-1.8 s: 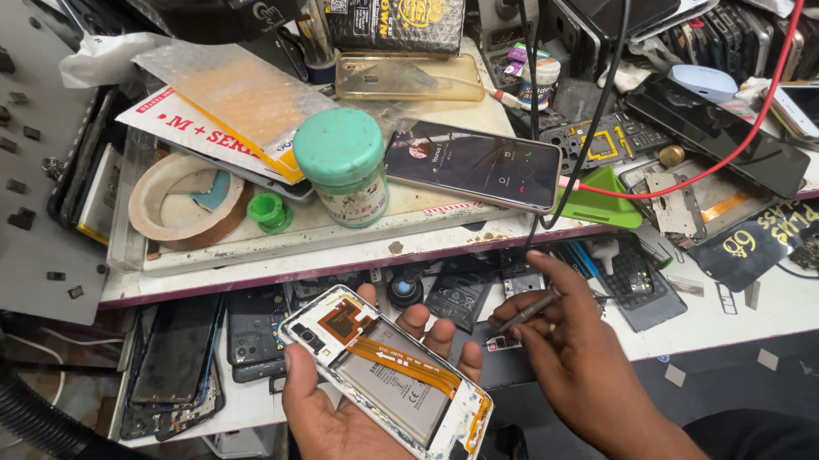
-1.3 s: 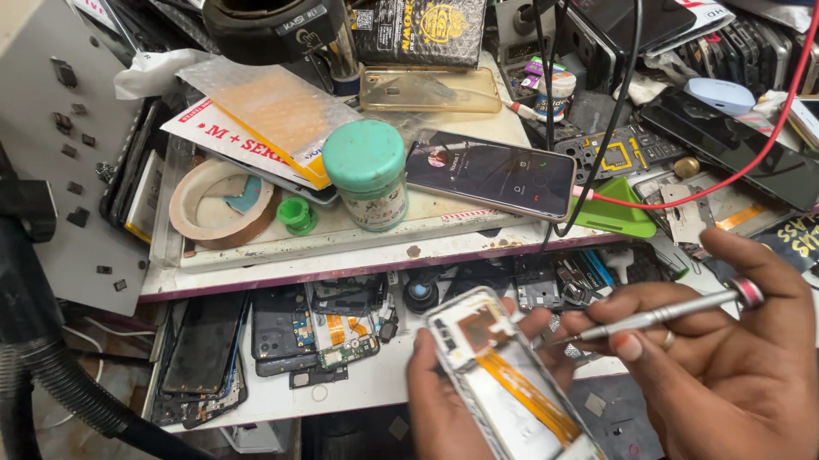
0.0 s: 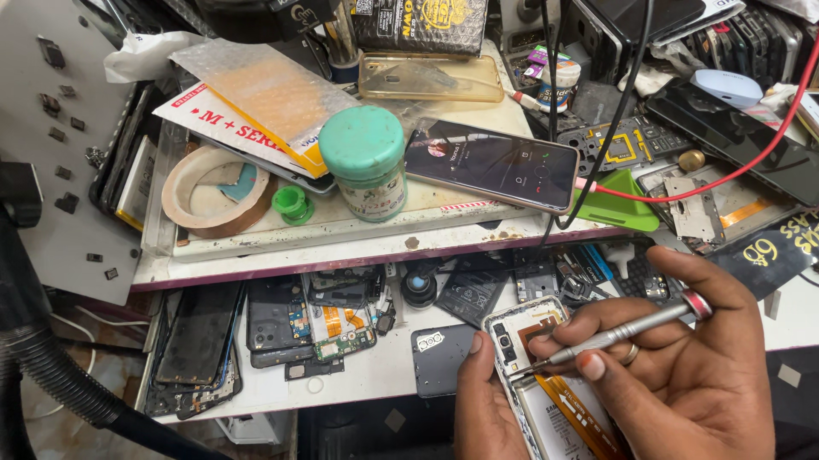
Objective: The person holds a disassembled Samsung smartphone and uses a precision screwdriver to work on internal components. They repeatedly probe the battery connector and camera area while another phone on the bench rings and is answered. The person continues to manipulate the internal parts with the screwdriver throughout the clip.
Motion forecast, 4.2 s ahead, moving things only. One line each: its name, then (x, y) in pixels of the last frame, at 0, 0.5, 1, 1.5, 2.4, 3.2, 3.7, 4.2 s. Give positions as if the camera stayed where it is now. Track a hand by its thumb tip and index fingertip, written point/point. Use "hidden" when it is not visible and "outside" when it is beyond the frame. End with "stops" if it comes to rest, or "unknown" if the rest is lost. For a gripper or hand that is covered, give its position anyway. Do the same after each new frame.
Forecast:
disassembled white Samsung smartphone: (558, 399) (552, 398) (550, 399) (549, 399) (543, 399) (548, 400) (542, 399) (541, 398)
silver precision screwdriver with red cap: (614, 336) (632, 336) (623, 349) (621, 347) (608, 352) (616, 350) (605, 351) (603, 336)
left hand: (472, 334)/(535, 313) (492, 345)/(521, 325) (473, 335)/(523, 313) (471, 332)/(522, 312) (481, 340)/(516, 308) (487, 340)/(520, 310) (486, 344)/(512, 316) (491, 344)/(513, 321)
right hand: (596, 357)/(660, 255) (609, 352)/(695, 257) (590, 368)/(685, 278) (588, 364)/(672, 275) (608, 356)/(624, 325) (602, 358)/(624, 310) (593, 364)/(606, 319) (593, 350)/(615, 267)

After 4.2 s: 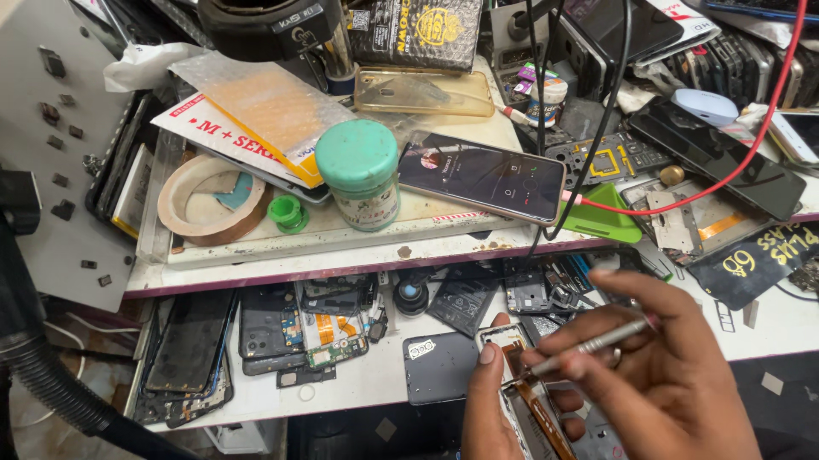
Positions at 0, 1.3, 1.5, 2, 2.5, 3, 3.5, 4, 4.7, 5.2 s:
disassembled white Samsung smartphone: (530, 406) (541, 385) (540, 385) (541, 387) (539, 386) (544, 377) (531, 357) (529, 349) (525, 344) (521, 342)
silver precision screwdriver with red cap: (589, 346) (549, 202) (545, 207) (601, 168) (601, 153) (542, 152) (495, 150) (576, 133) stops
left hand: (481, 353)/(503, 330) (531, 358)/(527, 334) (528, 361)/(524, 336) (536, 360)/(525, 336) (534, 361)/(525, 334) (543, 353)/(523, 333) (517, 314)/(502, 295) (510, 301)/(498, 284) (505, 293)/(496, 280) (501, 291)/(492, 276)
right hand: (579, 360)/(601, 279) (579, 247)/(546, 122) (583, 250)/(538, 137) (605, 198)/(583, 108) (562, 184)/(587, 146) (550, 180)/(571, 137) (549, 185)/(578, 130) (544, 182)/(566, 135) (550, 176)/(561, 145) (551, 176)/(562, 144)

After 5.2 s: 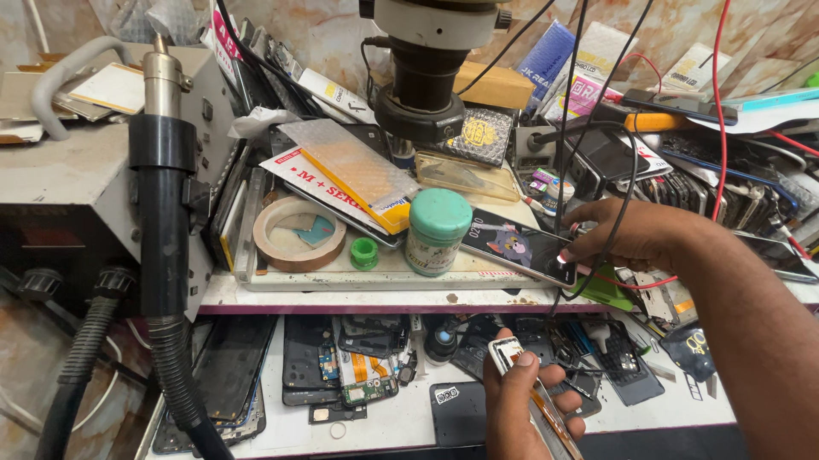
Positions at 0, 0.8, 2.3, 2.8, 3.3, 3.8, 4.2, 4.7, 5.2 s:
silver precision screwdriver with red cap: (573, 227) (572, 229) (569, 229) (568, 231) (568, 231) (569, 225) (565, 226) (565, 224) (596, 225)
right hand: (561, 257)/(563, 234) (561, 260)/(565, 222) (559, 256)/(568, 221) (564, 269)/(561, 215) (565, 274)/(564, 213) (568, 263)/(566, 210) (548, 258)/(567, 208) (553, 259)/(564, 210) (583, 240)/(583, 197)

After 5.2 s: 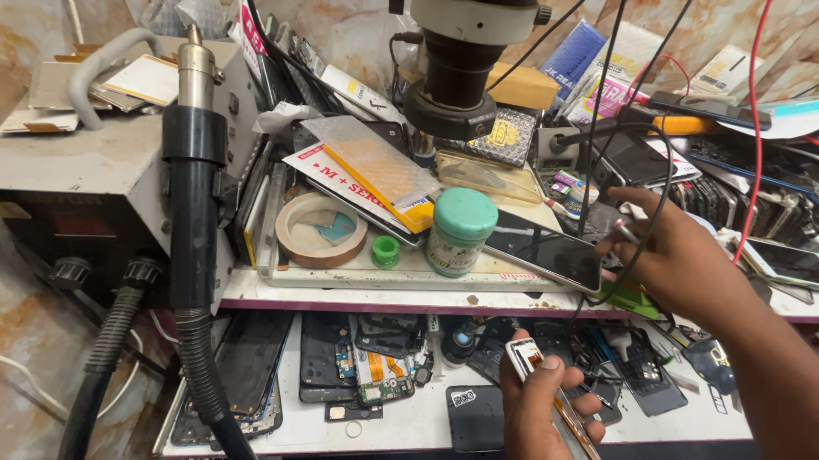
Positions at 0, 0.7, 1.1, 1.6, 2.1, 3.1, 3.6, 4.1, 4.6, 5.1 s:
silver precision screwdriver with red cap: (623, 230) (616, 233) (544, 228) (525, 228) (588, 249) (605, 277) (610, 265) (604, 261) (592, 245) (548, 232)
right hand: (608, 245)/(609, 201) (623, 254)/(623, 197) (571, 242)/(553, 191) (536, 224)/(517, 186) (600, 261)/(581, 199) (605, 284)/(597, 213) (614, 271)/(609, 207) (604, 268)/(601, 202) (592, 247)/(581, 188) (542, 248)/(538, 191)

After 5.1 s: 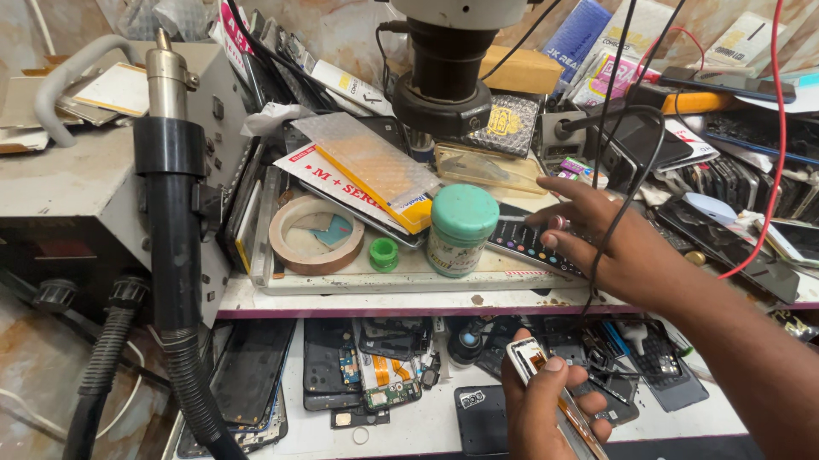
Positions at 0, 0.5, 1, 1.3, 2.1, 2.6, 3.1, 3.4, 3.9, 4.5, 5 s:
disassembled white Samsung smartphone: (559, 400) (558, 401) (560, 402) (560, 402) (554, 406) (554, 408) (554, 412) (547, 410) (546, 412) (468, 411) (447, 412)
silver precision screwdriver with red cap: (553, 224) (543, 215) (556, 219) (551, 223) (609, 228) (596, 240) (634, 244) (627, 241) (622, 244) (638, 404) (580, 415)
left hand: (550, 360)/(519, 343) (550, 361)/(518, 344) (551, 361)/(519, 345) (552, 360)/(519, 345) (547, 368)/(515, 349) (546, 369)/(515, 354) (547, 372)/(517, 355) (542, 370)/(512, 350) (541, 374)/(511, 354) (428, 355)/(427, 330) (397, 352)/(408, 315)
right hand: (546, 241)/(541, 181) (548, 229)/(535, 166) (573, 227)/(550, 169) (566, 232)/(542, 177) (625, 239)/(604, 185) (603, 243)/(588, 196) (650, 257)/(631, 209) (643, 251)/(621, 202) (638, 251)/(613, 206) (644, 421)/(621, 418) (586, 416)/(570, 413)

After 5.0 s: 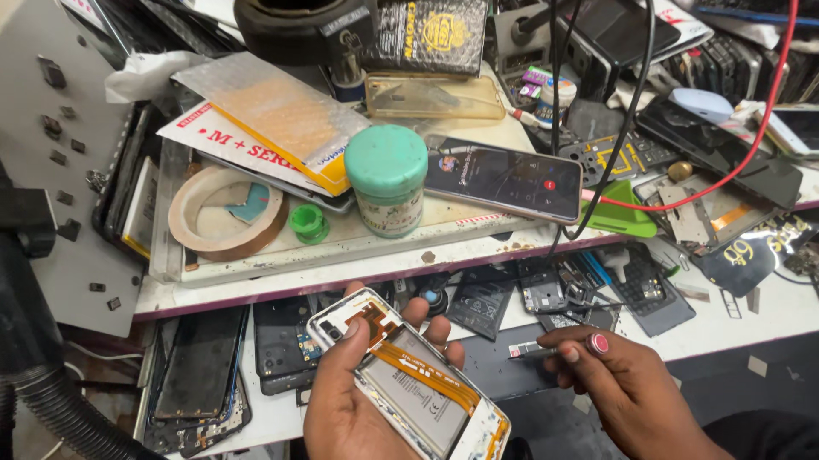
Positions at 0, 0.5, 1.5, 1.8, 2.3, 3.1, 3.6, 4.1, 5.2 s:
disassembled white Samsung smartphone: (408, 378) (413, 380) (434, 383) (465, 384) (511, 384) stops
silver precision screwdriver with red cap: (563, 349) (576, 337) (562, 334) (609, 321) (633, 329) (627, 333) (624, 333) (619, 337) (656, 311)
left hand: (342, 327)/(360, 280) (352, 321)/(366, 283) (388, 317)/(407, 297) (414, 318)/(437, 304) (442, 323)/(487, 290) (447, 320)/(488, 286) (449, 319)/(490, 289) (453, 319)/(489, 289) (440, 315)/(495, 297)
right hand: (568, 350)/(553, 348) (593, 340)/(571, 331) (556, 349)/(544, 341) (602, 339)/(589, 324) (631, 340)/(618, 318) (624, 343)/(617, 325) (623, 344)/(608, 325) (614, 350)/(605, 332) (642, 324)/(633, 311)

